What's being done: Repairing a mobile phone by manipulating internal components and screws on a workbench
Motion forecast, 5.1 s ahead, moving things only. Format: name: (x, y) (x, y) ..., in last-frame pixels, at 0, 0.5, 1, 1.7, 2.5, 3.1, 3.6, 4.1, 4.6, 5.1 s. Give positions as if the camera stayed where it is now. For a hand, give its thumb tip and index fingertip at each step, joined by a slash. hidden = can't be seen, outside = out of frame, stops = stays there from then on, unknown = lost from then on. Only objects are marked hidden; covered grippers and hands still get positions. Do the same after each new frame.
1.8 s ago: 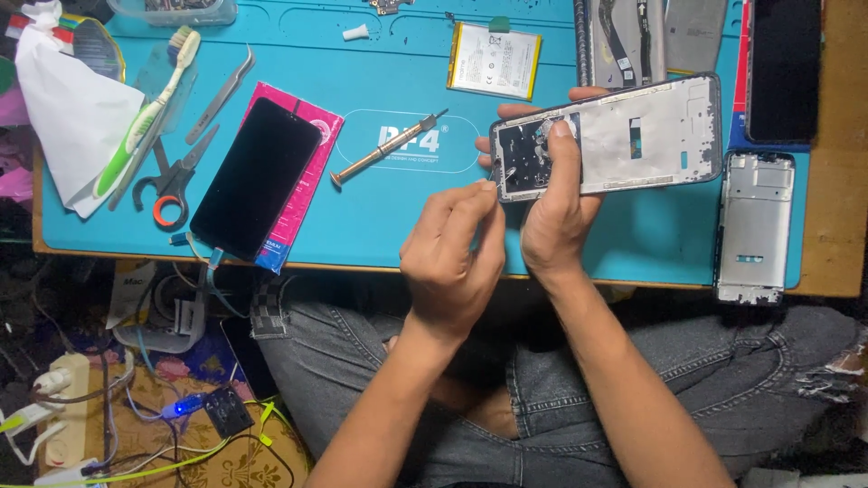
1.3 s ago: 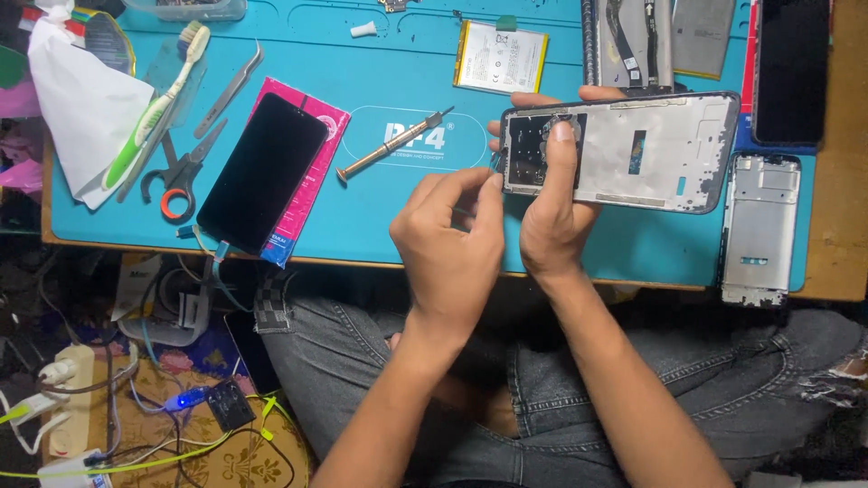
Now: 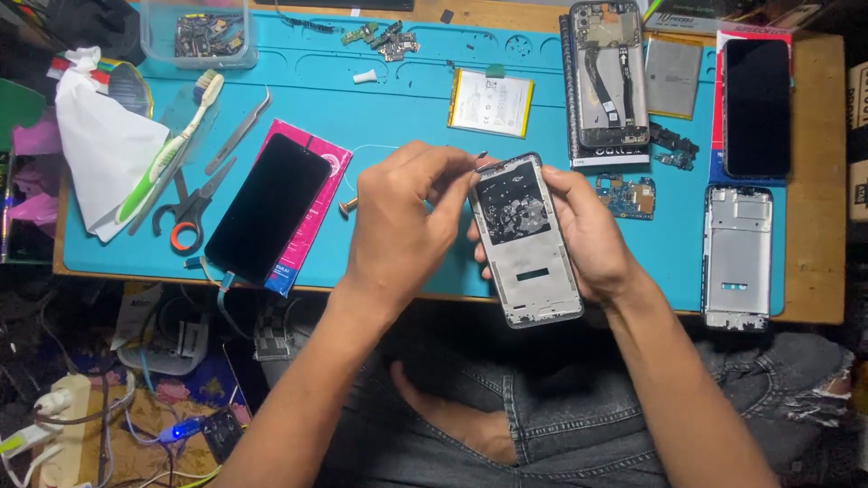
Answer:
left hand: (467, 176)/(474, 172) (478, 162)/(477, 165) (481, 159)/(477, 169) (483, 156)/(476, 172) (473, 172)/(475, 176) (477, 173)/(483, 171) (480, 170)/(479, 173) (466, 195)/(470, 187) (473, 175)/(484, 172) (473, 177)/(480, 175)
right hand: (545, 167)/(477, 166) (542, 166)/(476, 203) (543, 164)/(477, 195) (545, 163)/(477, 196) (541, 171)/(476, 174) (544, 172)/(496, 187) (544, 173)/(491, 191) (539, 177)/(489, 196) (543, 170)/(477, 182) (545, 170)/(481, 179)

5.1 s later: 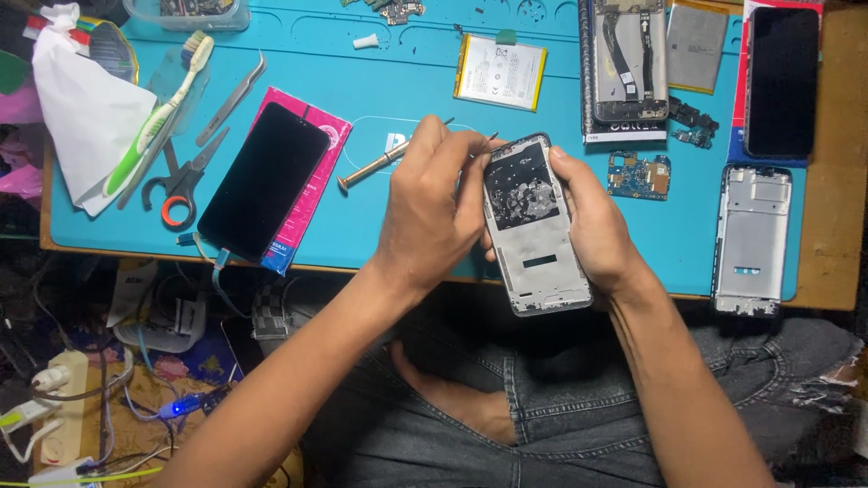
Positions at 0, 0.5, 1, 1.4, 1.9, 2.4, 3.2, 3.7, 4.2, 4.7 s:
phone midframe with black patch: (537, 225) (540, 226) (541, 226) (542, 226) (533, 224) (528, 225) (533, 225) (586, 219) (622, 244) (608, 239)
left hand: (480, 153)/(487, 152) (483, 153)/(492, 150) (483, 152)/(491, 150) (484, 150)/(492, 147) (469, 137)/(472, 111) (460, 141)/(485, 75) (492, 141)/(490, 153) (459, 172)/(462, 188) (446, 180)/(452, 186) (361, 107)/(382, 94)
right hand: (556, 147)/(487, 156) (550, 145)/(489, 169) (546, 143)/(498, 167) (542, 145)/(501, 170) (551, 143)/(483, 149) (548, 146)/(479, 139) (546, 150)/(480, 204) (637, 145)/(551, 123) (690, 176)/(598, 143) (674, 172)/(589, 142)

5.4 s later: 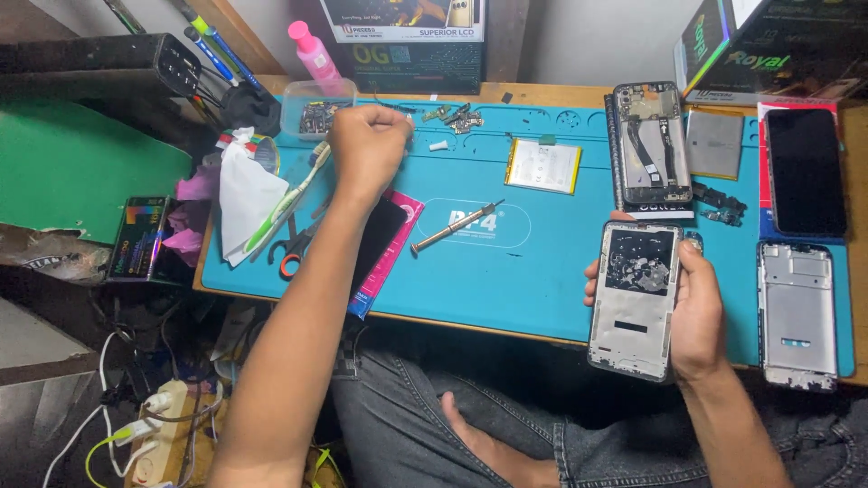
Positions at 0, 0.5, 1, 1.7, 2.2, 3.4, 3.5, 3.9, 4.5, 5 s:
phone midframe with black patch: (633, 300) (631, 297) (623, 305) (598, 303) outside outside stops
silver phone midframe: (796, 314) (796, 314) (796, 314) (796, 314) (796, 314) (819, 320) (803, 318) (655, 303) (597, 293) (592, 291)
tiny black strip part: (514, 253) (514, 253) (514, 253) (514, 253) (514, 253) hidden hidden hidden (540, 289) (535, 289)
left hand: (408, 120)/(412, 124) (473, 233)/(505, 282) unknown
right hand: (684, 240)/(614, 218) (678, 236)/(606, 226) (653, 274)/(615, 258) (610, 280)/(624, 243) outside (829, 320)/(819, 294) (865, 318)/(770, 290) (704, 276)/(621, 264) (531, 290)/(548, 263) (527, 282)/(546, 256)

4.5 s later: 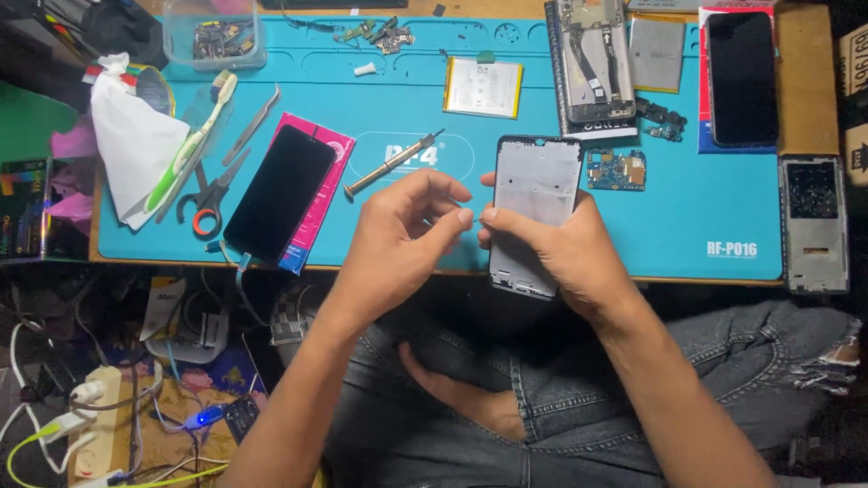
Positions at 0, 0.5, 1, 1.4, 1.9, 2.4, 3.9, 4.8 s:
silver phone midframe: (534, 216) (528, 215) (531, 217) (514, 256) (510, 263) (510, 264) (517, 260) (509, 253)
tiny black strip part: (476, 217) (470, 217) (467, 218) hidden hidden hidden (493, 187) hidden
left hand: (470, 220)/(471, 200) (458, 219)/(464, 216) (459, 217)/(461, 219) (457, 204)/(459, 204) (470, 195)/(470, 194) (471, 195)/(473, 193) (483, 189)/(486, 189) (486, 184)/(493, 176)
right hand: (464, 217)/(483, 188) (461, 210)/(482, 182) (476, 202)/(487, 181) (493, 218)/(489, 182) (488, 223)/(479, 195) (486, 222)/(477, 194) (506, 183)/(510, 230) (514, 171)/(513, 222)

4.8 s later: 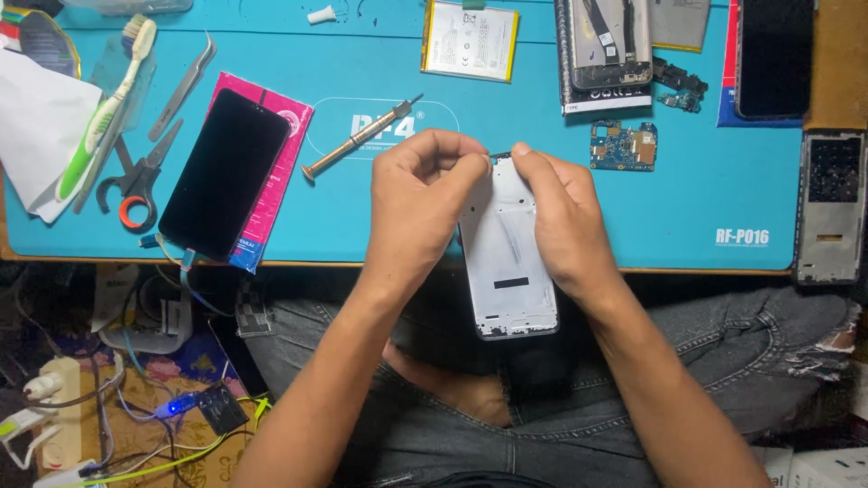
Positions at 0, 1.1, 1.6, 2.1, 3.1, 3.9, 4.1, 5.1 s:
silver phone midframe: (506, 247) (513, 242) (524, 234) (533, 230) (525, 228) (522, 241) (525, 218) (556, 214)
left hand: (480, 164)/(487, 153) (499, 165)/(491, 152) (491, 161)/(492, 144) (501, 158)/(494, 144) (503, 156)/(495, 142) (467, 177)/(451, 151) (474, 219)/(458, 194) (756, 269)/(770, 158)
right hand: (513, 148)/(511, 211) (524, 144)/(526, 217) (524, 138)/(529, 206) (530, 133)/(544, 205) (532, 131)/(534, 206) (528, 226)/(519, 209) (535, 212)/(525, 184) outside/(783, 176)

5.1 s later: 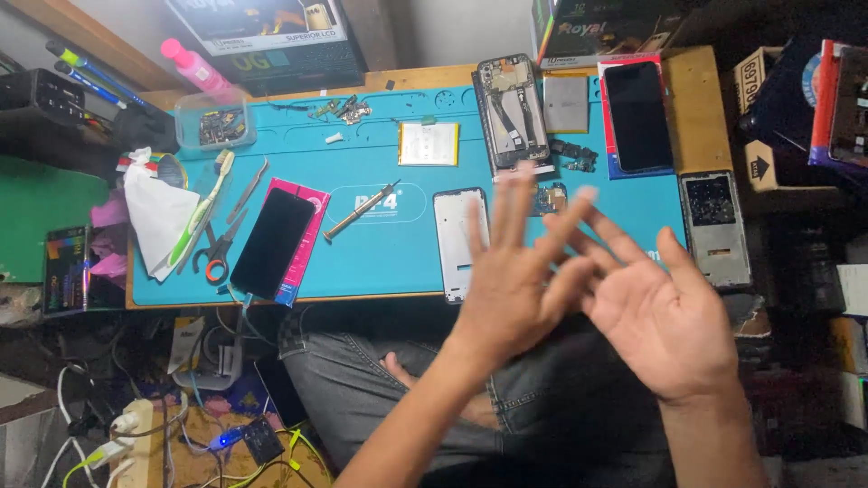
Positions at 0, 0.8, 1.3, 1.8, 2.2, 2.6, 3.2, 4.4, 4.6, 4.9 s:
silver phone midframe: (462, 244) (474, 250) (492, 242) (477, 230) (506, 204) (476, 245) (470, 233) (468, 233) (517, 215) (502, 217)
green and white toothbrush: (201, 210) (201, 210) (201, 210) (201, 210) (201, 210) (202, 204) (397, 236) (474, 240) (448, 287) (398, 295)
left hand: (587, 267)/(574, 201) (506, 291)/(448, 235) (363, 271)/(341, 251) (502, 267)/(452, 187) (427, 293)/(414, 254) (206, 207)/(199, 200) (383, 260)/(389, 231) (457, 271)/(467, 240) (442, 312)/(452, 276) (393, 320)/(400, 287)
right hand: (656, 225)/(575, 210) (522, 202)/(460, 216) (528, 197)/(460, 200) (518, 211)/(471, 198) (546, 169)/(495, 161) (538, 183)/(461, 196) (529, 175)/(463, 173) (526, 183)/(467, 167) (579, 168)/(513, 154) (559, 169)/(495, 163)

